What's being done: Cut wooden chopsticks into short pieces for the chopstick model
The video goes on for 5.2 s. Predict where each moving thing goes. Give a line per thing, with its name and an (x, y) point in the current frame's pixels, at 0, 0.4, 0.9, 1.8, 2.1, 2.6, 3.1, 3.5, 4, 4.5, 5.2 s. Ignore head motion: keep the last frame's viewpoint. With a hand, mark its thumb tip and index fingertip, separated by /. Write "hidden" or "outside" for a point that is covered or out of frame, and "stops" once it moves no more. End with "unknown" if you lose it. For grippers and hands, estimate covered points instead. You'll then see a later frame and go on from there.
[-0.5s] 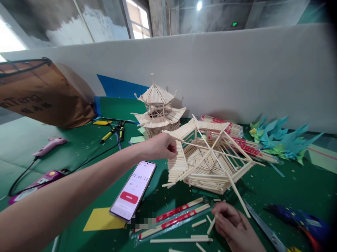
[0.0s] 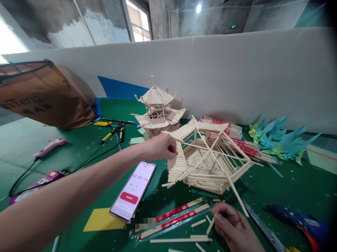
short chopstick piece: (211, 225) (210, 226) (211, 228) (218, 236) (218, 228) (218, 225) (217, 222) (217, 222) (219, 228) (218, 224) (217, 222)
left hand: (174, 157)/(173, 159) (173, 156)/(172, 159) (172, 157)/(173, 160) (220, 228)/(213, 233) (222, 221)/(222, 235) (222, 225)/(217, 235) (224, 224)/(221, 231) (220, 222)/(219, 231) (224, 225)/(219, 234) (224, 222)/(222, 237) (222, 221)/(222, 235)
right hand: (215, 214)/(213, 213) (215, 215)/(212, 214) (213, 217)/(212, 218) (213, 215)/(212, 215) (216, 208)/(215, 210) (216, 209)/(210, 205) (214, 217)/(211, 207) (214, 216)/(211, 207) (213, 211)/(213, 216) (215, 210)/(214, 212) (215, 212)/(214, 211)

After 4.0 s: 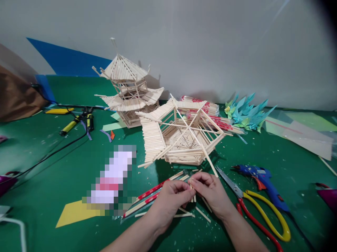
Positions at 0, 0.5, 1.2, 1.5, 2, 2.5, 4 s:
short chopstick piece: (194, 193) (193, 190) (193, 189) (193, 189) (194, 184) (193, 186) (185, 188)
short wooden template stick: (191, 188) (191, 184) (191, 183) (191, 183) (193, 182) (191, 180) (189, 183)
left hand: (198, 190)/(194, 198) (198, 187)/(197, 200) (197, 187)/(197, 198) (197, 188)/(196, 198) (198, 188)/(199, 198) (192, 185)/(194, 192) (187, 191)/(191, 196)
right hand: (189, 181)/(190, 185) (191, 180)/(191, 181) (191, 181)/(191, 181) (191, 181)/(191, 181) (193, 177)/(193, 178) (194, 175)/(193, 180) (192, 185)/(190, 187)

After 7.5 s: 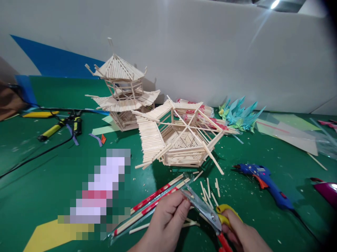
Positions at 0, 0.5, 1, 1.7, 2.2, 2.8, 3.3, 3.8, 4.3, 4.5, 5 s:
red and yellow handled scissors: hidden hidden (220, 229) (250, 206) (256, 211) stops
short chopstick piece: (185, 197) (188, 201) (188, 197) (189, 191) (181, 180) (171, 189) (168, 187) hidden hidden hidden hidden
left hand: (193, 200)/(205, 204) (197, 208)/(210, 217) (205, 220)/(214, 237) (189, 190)/(195, 198) (178, 180)/(181, 180) (174, 174)/(176, 179) (171, 172)/(172, 177) (195, 199)/(193, 209) (172, 190)/(179, 186) (171, 192)/(184, 186) (175, 221)/(179, 226)

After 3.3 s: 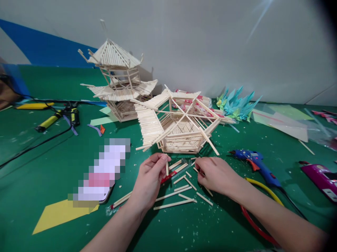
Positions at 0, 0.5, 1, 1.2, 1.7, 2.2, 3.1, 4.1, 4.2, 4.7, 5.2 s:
short wooden template stick: hidden hidden hidden hidden hidden hidden hidden (202, 153) (205, 154) (187, 166) (188, 163)
long bare chopstick piece: (174, 204) (174, 204) (174, 204) (174, 204) (174, 204) (177, 204) (176, 161) (173, 162) (171, 159) (183, 168) (184, 168)
left hand: (169, 155)/(170, 159) (192, 179)/(190, 188) (171, 170)/(177, 167) (169, 169)/(181, 165) (173, 197)/(177, 201) (169, 192)/(171, 198) (174, 167)/(179, 168) (178, 166)/(184, 164) (173, 161)/(181, 163) (186, 170)/(191, 182) (185, 172)/(190, 181)
right hand: (203, 172)/(201, 172) (200, 167)/(197, 169) (194, 178)/(188, 179) (182, 207)/(172, 193) (191, 195)/(185, 195) (188, 200)/(187, 202) (196, 178)/(193, 179) (197, 158)/(193, 165) (206, 153)/(199, 155) (187, 159)/(182, 172) (187, 161)/(181, 170)

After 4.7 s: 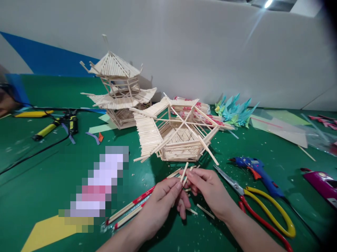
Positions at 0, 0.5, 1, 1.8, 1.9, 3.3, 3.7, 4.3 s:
red and yellow handled scissors: (245, 195) (245, 195) (245, 195) (245, 195) (245, 195) (242, 194) (234, 199) (215, 211)
right hand: (186, 170)/(182, 183) (186, 171)/(180, 181) (184, 171)/(186, 185) (186, 171)/(187, 185) (186, 171)/(188, 185) (262, 209)/(258, 202) unknown

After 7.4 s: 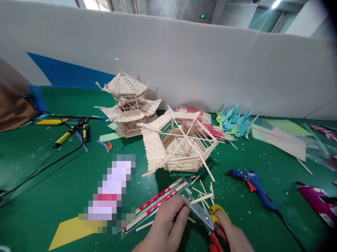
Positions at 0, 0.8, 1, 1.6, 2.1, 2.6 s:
red and yellow handled scissors: (210, 224) (209, 227) (210, 230) (209, 229) (210, 232) hidden
long bare chopstick piece: (196, 201) (195, 205) (196, 209) (195, 205) (197, 211) (198, 204)
left hand: (192, 208)/(196, 217) (194, 213)/(195, 228) (189, 212)/(188, 229) (191, 209)/(191, 223) (190, 212)/(190, 229) (193, 208)/(194, 223)
right hand: (213, 238)/(205, 221) (214, 250)/(204, 219) (215, 248)/(205, 223) (208, 250)/(204, 222) (208, 242)/(204, 224) unknown

